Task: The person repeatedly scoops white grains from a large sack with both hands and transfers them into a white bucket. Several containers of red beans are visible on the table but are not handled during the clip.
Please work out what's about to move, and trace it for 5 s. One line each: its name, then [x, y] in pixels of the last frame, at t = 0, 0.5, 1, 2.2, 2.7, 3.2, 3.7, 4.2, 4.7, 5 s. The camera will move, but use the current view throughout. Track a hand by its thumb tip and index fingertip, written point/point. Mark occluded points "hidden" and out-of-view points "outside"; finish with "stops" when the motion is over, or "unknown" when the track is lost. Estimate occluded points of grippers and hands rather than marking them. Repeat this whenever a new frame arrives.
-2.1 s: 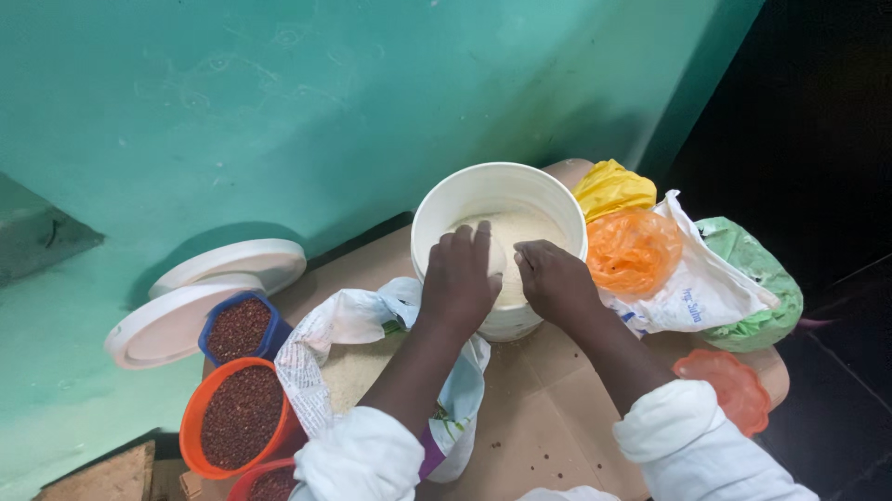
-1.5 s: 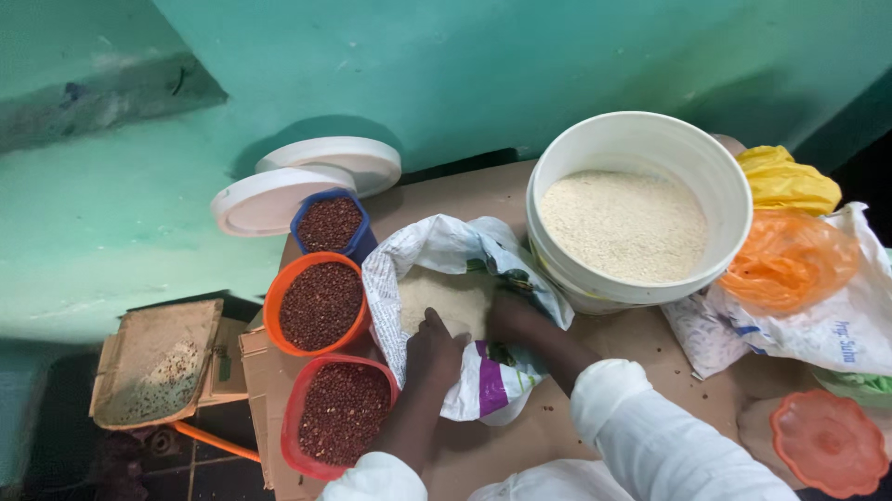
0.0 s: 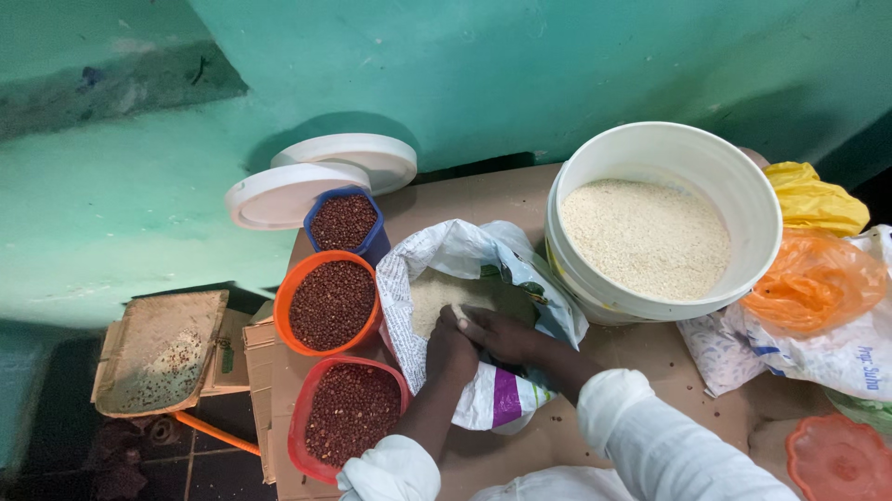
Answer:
small translucent plastic cup: [461, 319] [464, 311] [461, 307] [471, 330] [456, 325] [452, 320] [461, 324] [467, 307] [465, 312] [508, 270]
left hand: [469, 333]/[452, 308] [485, 318]/[452, 296] [482, 318]/[446, 297] [489, 335]/[446, 312] [473, 339]/[433, 312] [465, 328]/[440, 310] [475, 334]/[435, 308] [478, 326]/[450, 291] [488, 323]/[449, 297] [546, 296]/[496, 246]
right hand: [461, 324]/[459, 308] [467, 346]/[467, 293] [469, 347]/[468, 295] [516, 293]/[513, 282] [438, 297]/[445, 276] [450, 310]/[449, 322] [462, 312]/[469, 309] [477, 332]/[484, 294] [466, 354]/[466, 298] [521, 311]/[531, 258]

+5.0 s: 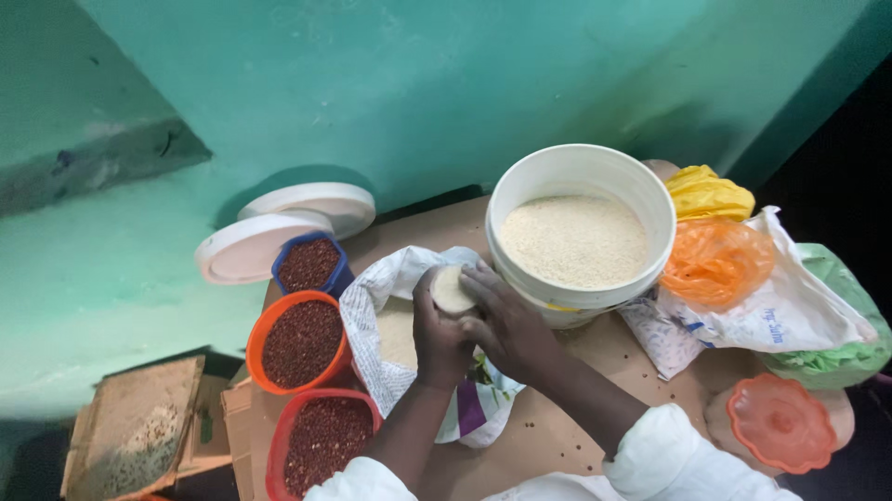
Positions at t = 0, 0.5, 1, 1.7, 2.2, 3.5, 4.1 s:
small translucent plastic cup: [452, 291] [523, 236] [419, 359] [405, 352] [406, 354] [416, 357] [412, 351]
left hand: [487, 309]/[439, 272] [544, 254]/[503, 201] [443, 354]/[397, 336] [423, 348]/[373, 346] [423, 353]/[378, 346] [424, 362]/[405, 337] [435, 357]/[397, 336]
right hand: [466, 324]/[468, 276] [570, 254]/[581, 252] [538, 243]/[551, 234] [470, 393]/[474, 386] [439, 363]/[433, 351] [414, 364]/[426, 345] [414, 387]/[407, 342]

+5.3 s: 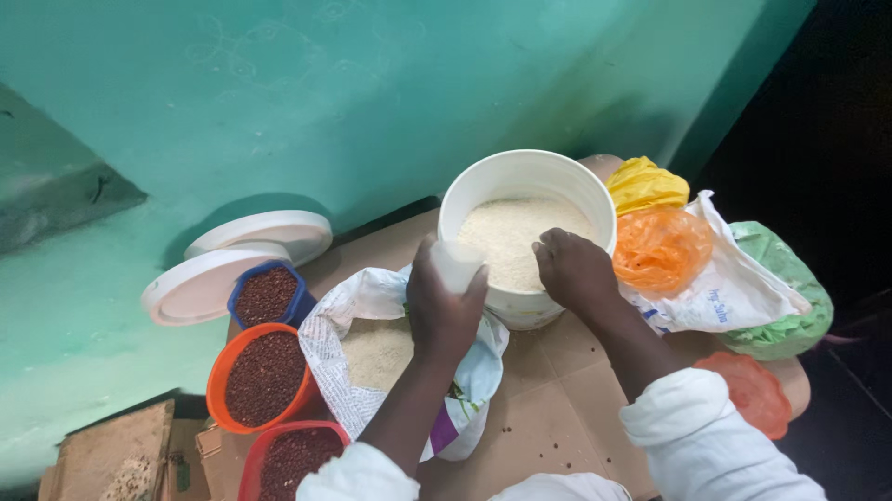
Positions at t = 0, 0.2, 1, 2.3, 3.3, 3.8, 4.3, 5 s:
small translucent plastic cup: [456, 266] [387, 349] hidden [399, 382] [395, 369] [387, 357] [507, 238] [402, 379]
left hand: [483, 275]/[429, 238] [415, 339]/[361, 330] [415, 395]/[381, 386] [416, 397]/[373, 371] [414, 381]/[375, 357] [407, 363]/[369, 347] [498, 249]/[508, 200] [415, 385]/[377, 364]
right hand: [537, 244]/[544, 242] [491, 270]/[493, 268] [366, 389]/[368, 373] [401, 361]/[404, 339] [398, 390]/[396, 343] [395, 400]/[386, 352] [543, 243]/[546, 220] [422, 361]/[429, 353]

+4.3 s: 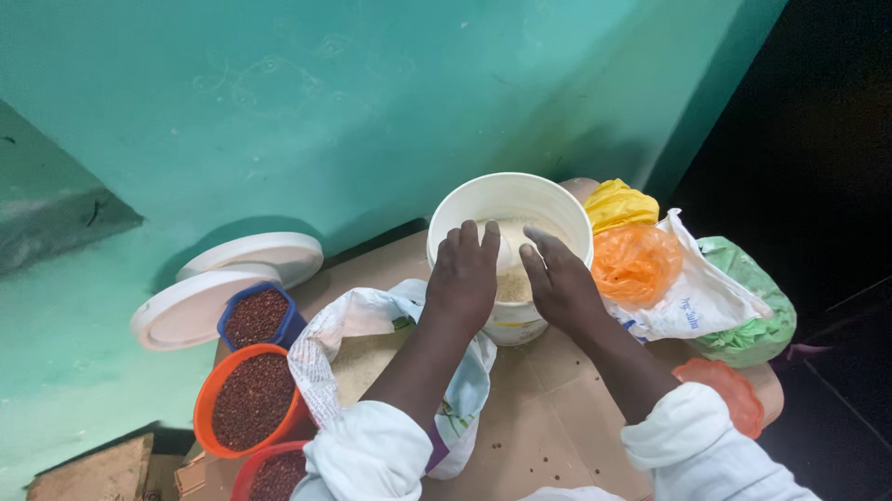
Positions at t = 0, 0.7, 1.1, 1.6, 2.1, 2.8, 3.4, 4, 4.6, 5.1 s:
small translucent plastic cup: [493, 250] [393, 395] [395, 394] [383, 383] [378, 382] [467, 272] [373, 360] [382, 404] [384, 393] [376, 384]
left hand: [485, 262]/[493, 215] [406, 401]/[367, 381] [407, 402]/[373, 375] [390, 395]/[369, 374] [403, 391]/[360, 375] [480, 298]/[448, 244] [400, 357]/[349, 344] [394, 413]/[360, 401] [391, 409]/[362, 386] [389, 396]/[354, 380]
right hand: [527, 254]/[530, 233] [412, 377]/[418, 369] [404, 370]/[424, 368] [382, 410]/[378, 378] [383, 410]/[376, 362] [488, 283]/[486, 252] [455, 329]/[453, 321] [400, 400]/[417, 367] [378, 378]/[389, 367] [387, 399]/[393, 364]

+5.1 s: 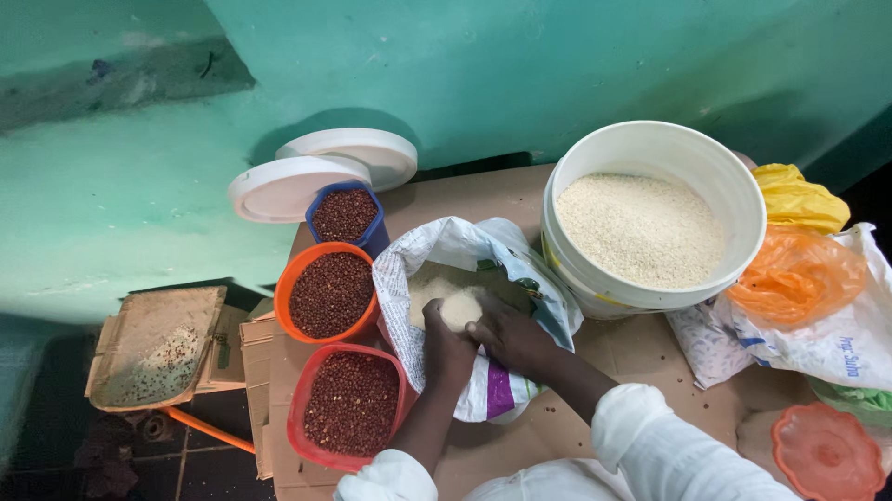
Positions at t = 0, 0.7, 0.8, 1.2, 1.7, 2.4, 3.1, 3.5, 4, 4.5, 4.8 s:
small translucent plastic cup: [460, 312] [472, 296] [505, 274] [638, 212] [454, 315] [464, 324] [463, 328] [456, 314] [447, 310] [459, 310] [459, 314]
left hand: [471, 327]/[439, 301] [506, 314]/[458, 283] [541, 301]/[492, 253] [629, 236]/[649, 170] [470, 325]/[432, 294] [473, 340]/[442, 302] [474, 342]/[442, 305] [458, 333]/[442, 302] [465, 320]/[433, 293] [486, 320]/[444, 292] [488, 320]/[446, 295]
right hand: [472, 331]/[480, 297] [480, 340]/[484, 277] [514, 318]/[525, 258] [670, 233]/[679, 212] [500, 301]/[501, 293] [478, 306]/[489, 295] [466, 298]/[470, 292] [460, 317]/[467, 304] [450, 339]/[457, 300] [471, 333]/[463, 293] [469, 329]/[458, 299]

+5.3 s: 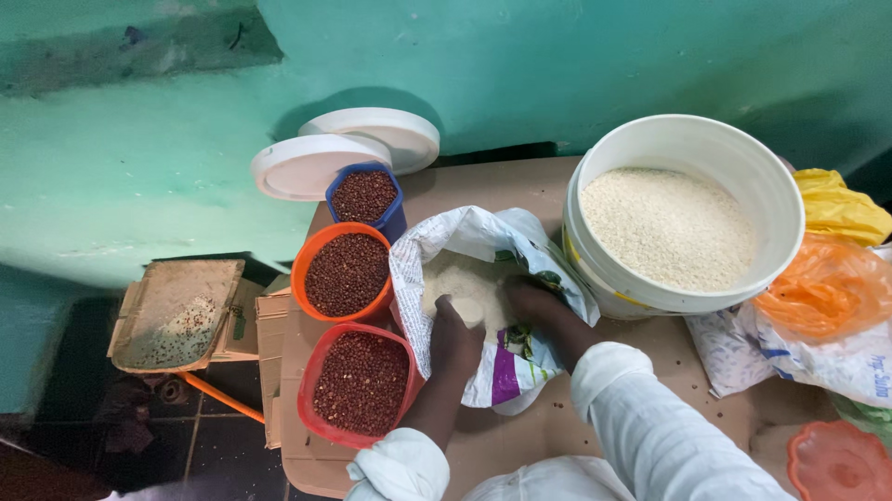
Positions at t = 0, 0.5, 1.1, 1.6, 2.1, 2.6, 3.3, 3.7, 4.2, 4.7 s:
small translucent plastic cup: [467, 312] [465, 309] [493, 290] [669, 213] [501, 252] [466, 319] [469, 311] [465, 305] [474, 302] [475, 306]
left hand: [483, 322]/[448, 295] [477, 319]/[447, 291] [524, 310]/[483, 270] [662, 233]/[698, 179] [533, 264]/[484, 230] [483, 333]/[446, 297] [480, 326]/[448, 292] [476, 314]/[450, 293] [477, 305]/[456, 285] [496, 321]/[447, 279]
right hand: [501, 284]/[505, 290] [476, 325]/[488, 296] [489, 342]/[503, 275] [715, 231]/[722, 209] [670, 249]/[679, 235] [490, 340]/[516, 331] [461, 291]/[467, 271] [461, 306]/[463, 292] [467, 356]/[461, 302] [480, 350]/[473, 298]

